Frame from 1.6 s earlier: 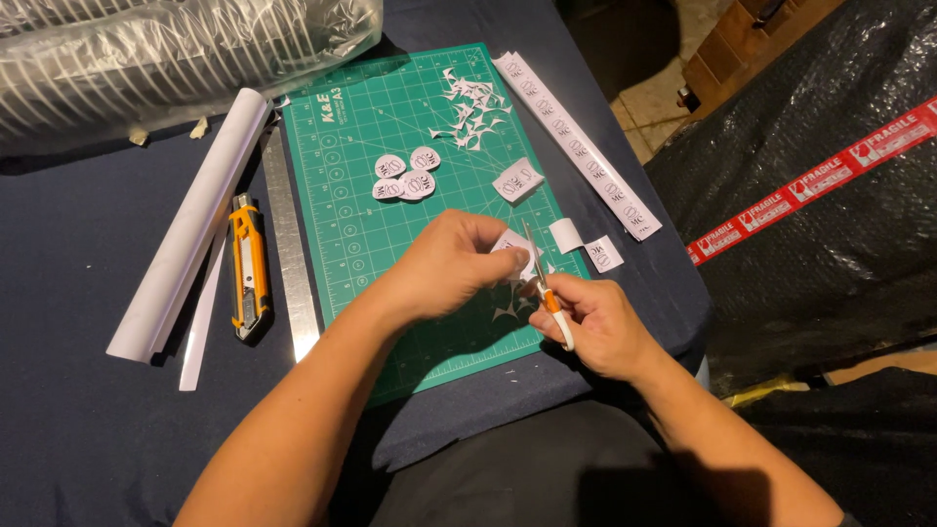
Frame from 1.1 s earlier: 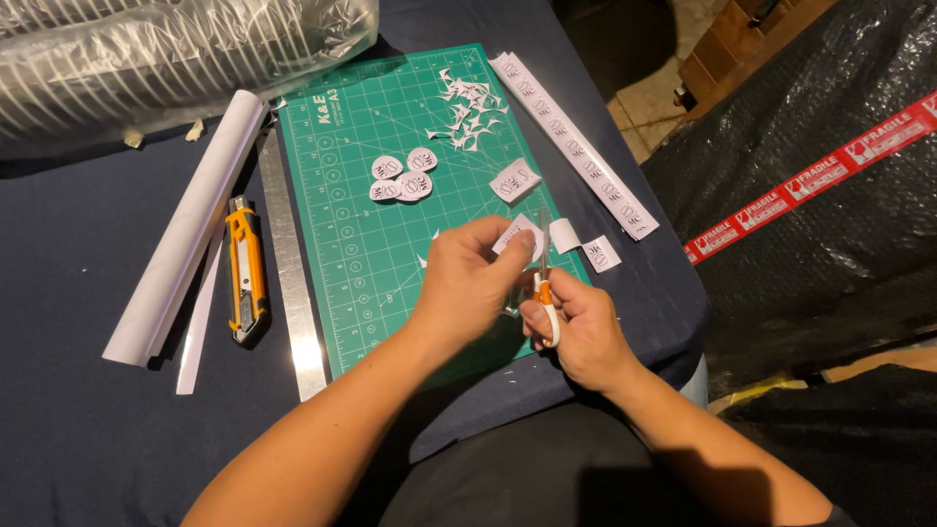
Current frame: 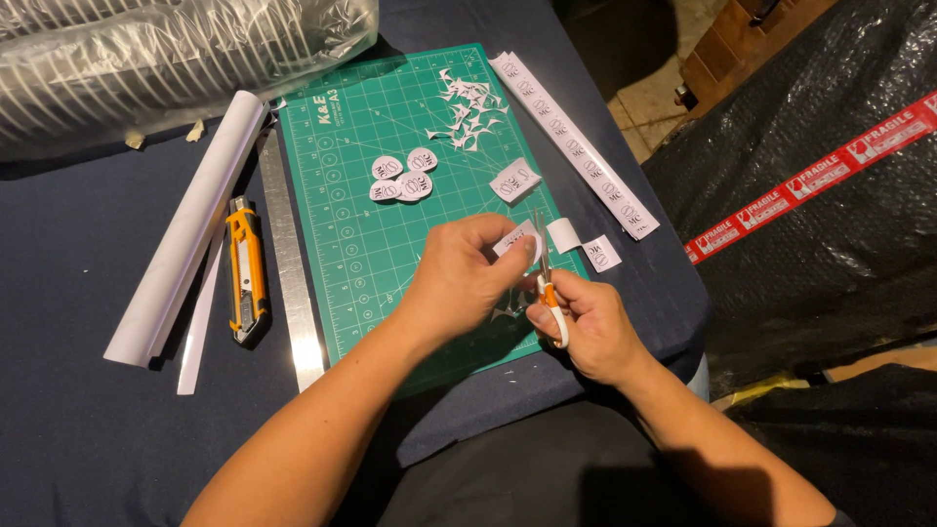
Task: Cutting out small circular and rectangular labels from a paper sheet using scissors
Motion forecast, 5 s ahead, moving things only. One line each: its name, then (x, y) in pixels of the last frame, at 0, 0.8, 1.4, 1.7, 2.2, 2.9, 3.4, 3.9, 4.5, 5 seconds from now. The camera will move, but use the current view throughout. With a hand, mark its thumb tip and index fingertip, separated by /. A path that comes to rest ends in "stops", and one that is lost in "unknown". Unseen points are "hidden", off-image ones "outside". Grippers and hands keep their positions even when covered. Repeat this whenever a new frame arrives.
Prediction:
right hand: (528, 307)/(525, 303) (530, 313)/(529, 310) (533, 314)/(540, 321) (533, 312)/(534, 314) (527, 304)/(529, 312) (529, 306)/(536, 318) (529, 307)/(537, 319) (530, 306)/(536, 315) (528, 312)/(524, 303) (527, 313)/(526, 314)

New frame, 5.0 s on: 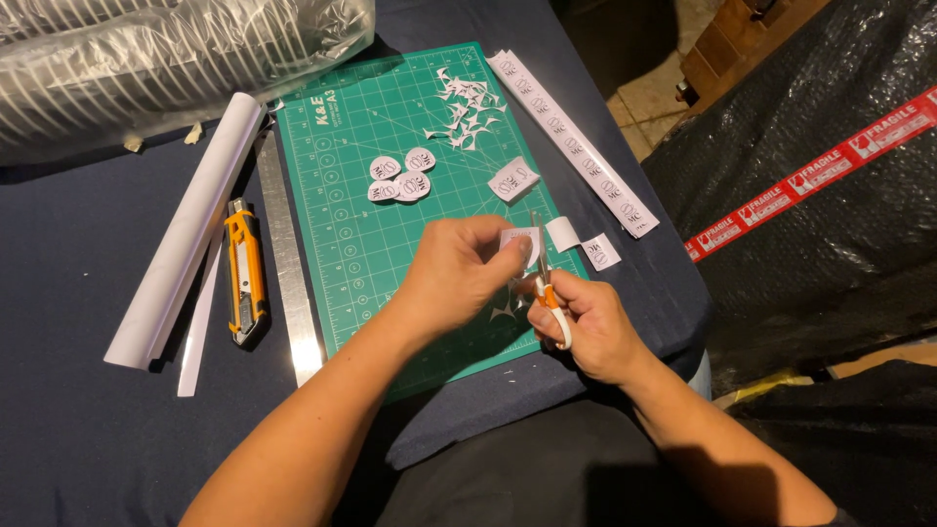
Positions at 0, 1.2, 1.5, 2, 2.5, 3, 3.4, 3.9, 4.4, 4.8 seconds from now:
left hand: (520, 245)/(524, 261) (531, 236)/(534, 250) (533, 241)/(537, 256) (531, 244)/(533, 260) (529, 245)/(527, 262) (520, 250)/(519, 266) (519, 256)/(516, 271) (517, 270)/(514, 284) (518, 272)/(517, 283) (522, 249)/(524, 262)

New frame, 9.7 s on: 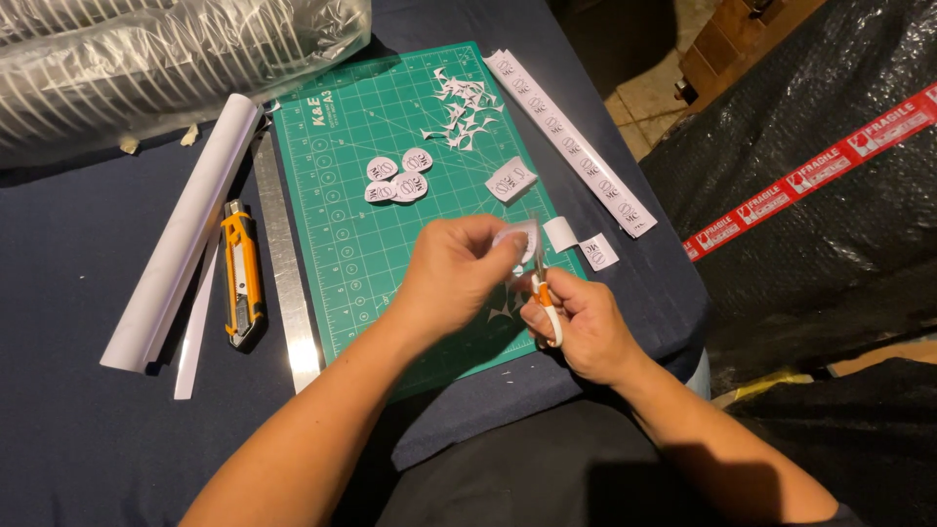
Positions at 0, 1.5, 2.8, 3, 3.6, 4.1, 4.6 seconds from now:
white printed paper label: (515, 242) (513, 245) (509, 255) (508, 255) (513, 264) stops
left hand: (518, 243)/(527, 254) (521, 245)/(524, 258) (531, 259)/(532, 278) (530, 260)/(529, 281) (526, 270)/(527, 287) stops

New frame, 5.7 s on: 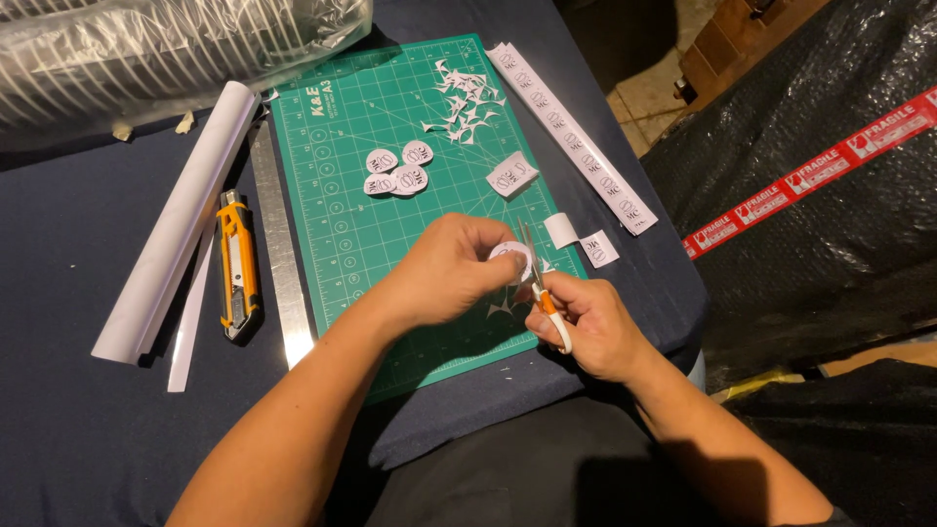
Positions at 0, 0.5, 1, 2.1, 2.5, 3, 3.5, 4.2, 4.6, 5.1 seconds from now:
small scissors with orange and white handles: (543, 296) (542, 294) (543, 293) (537, 292) (539, 295) (539, 297) (540, 296) (545, 288) (574, 284) (569, 285)
white printed paper label: (509, 261) (508, 257) (509, 254) (511, 255) (511, 256) (503, 257) (503, 256) (372, 199) (411, 184) (409, 192)
left hand: (527, 270)/(528, 284) (525, 266)/(524, 282) (523, 264)/(521, 277) (518, 260)/(518, 271) (515, 264)/(517, 273) (512, 265)/(517, 273) (514, 264)/(519, 274) (434, 218)/(441, 195) (416, 188)/(402, 158) (511, 290)/(507, 254)
right hand: (528, 315)/(526, 312) (528, 314)/(525, 307) (528, 314)/(523, 305) (523, 313)/(523, 310) (524, 317)/(523, 314) (524, 321)/(522, 315) (527, 321)/(522, 313) (524, 306)/(521, 293) (552, 303)/(547, 283) (549, 306)/(546, 286)

